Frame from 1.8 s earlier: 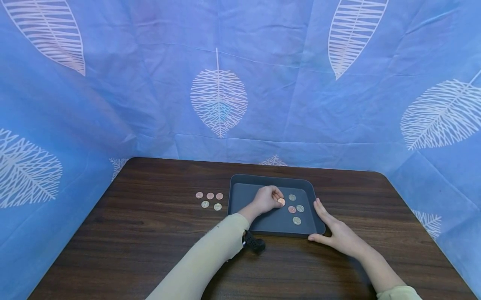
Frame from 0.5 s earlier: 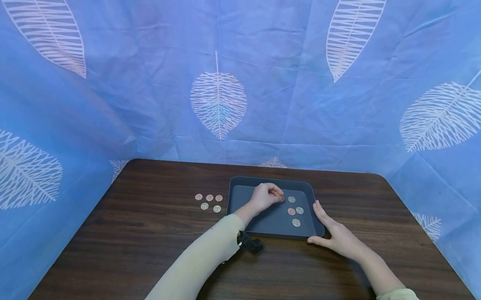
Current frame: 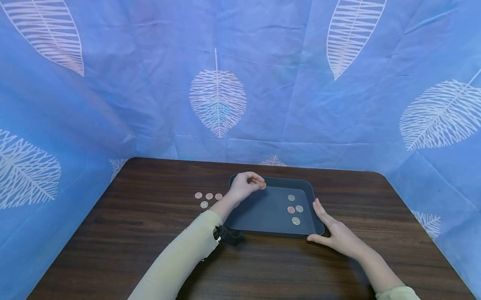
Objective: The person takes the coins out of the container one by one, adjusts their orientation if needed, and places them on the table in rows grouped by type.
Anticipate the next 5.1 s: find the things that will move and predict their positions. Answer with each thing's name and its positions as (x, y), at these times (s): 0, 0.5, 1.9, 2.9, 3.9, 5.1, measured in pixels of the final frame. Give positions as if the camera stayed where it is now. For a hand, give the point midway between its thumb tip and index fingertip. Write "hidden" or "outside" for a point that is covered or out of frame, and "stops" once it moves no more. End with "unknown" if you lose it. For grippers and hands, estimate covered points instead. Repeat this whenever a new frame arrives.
copper coin: (262, 185) (236, 181) (189, 189) (189, 193) hidden (188, 195)
left hand: (270, 184) (244, 178) (194, 185) (194, 190) (200, 186) (292, 188)

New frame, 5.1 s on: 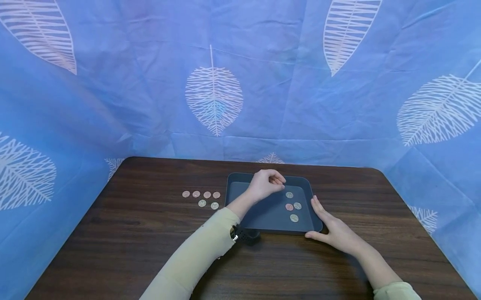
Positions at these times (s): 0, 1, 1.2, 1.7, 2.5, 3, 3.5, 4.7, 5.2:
silver coin: (294, 218) (294, 218) (294, 218) (295, 219) (293, 216) (293, 216) (293, 215) (234, 187) (203, 188)
left hand: (290, 185) (304, 211) (304, 214) (304, 218) (302, 216) (302, 216) (302, 214) (241, 185) (211, 187)

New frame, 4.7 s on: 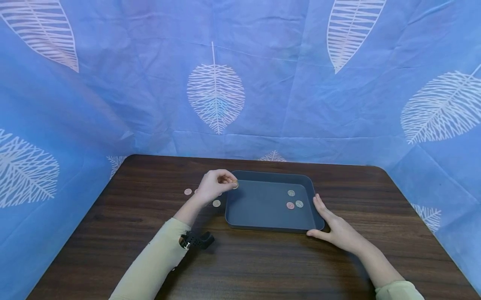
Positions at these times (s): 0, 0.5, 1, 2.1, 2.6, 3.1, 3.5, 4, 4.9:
silver coin: (235, 185) (205, 186) (195, 198) stops
left hand: (243, 183) (213, 185) (203, 195) (202, 199) (205, 187) (230, 179) (257, 180) (286, 187) (298, 197)

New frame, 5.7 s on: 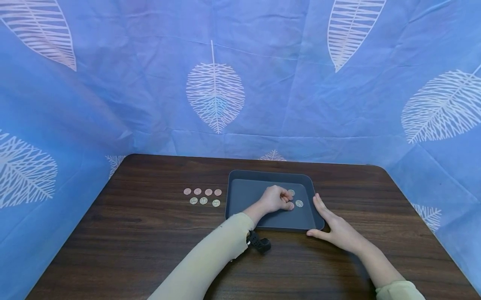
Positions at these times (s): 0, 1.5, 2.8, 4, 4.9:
copper coin: (290, 205) (289, 197) (206, 180) (177, 189) (178, 190)
left hand: (299, 204) (296, 195) (214, 178) (185, 186) (184, 186)

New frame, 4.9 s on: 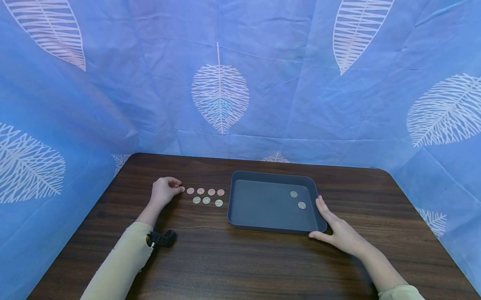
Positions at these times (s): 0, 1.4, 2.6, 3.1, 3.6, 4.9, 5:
silver coin: (301, 205) (301, 205) (301, 205) (303, 206) (301, 206) (270, 186) (266, 186)
left hand: (187, 186) (265, 180) (311, 203) (310, 206) (308, 206) (279, 184) (274, 183)

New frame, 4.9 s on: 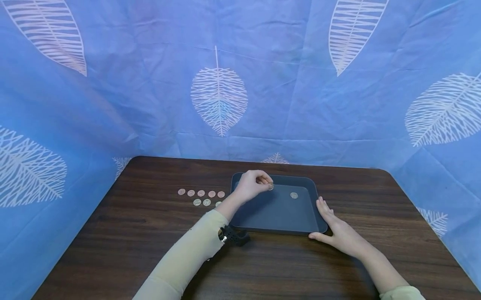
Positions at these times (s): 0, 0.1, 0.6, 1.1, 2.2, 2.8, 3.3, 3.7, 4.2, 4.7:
silver coin: (270, 187) (265, 187) (236, 186) (207, 189) (187, 199) stops
left hand: (278, 185) (273, 185) (244, 184) (213, 186) (193, 197) (193, 198) (193, 198) (195, 196) (214, 189) (237, 186)

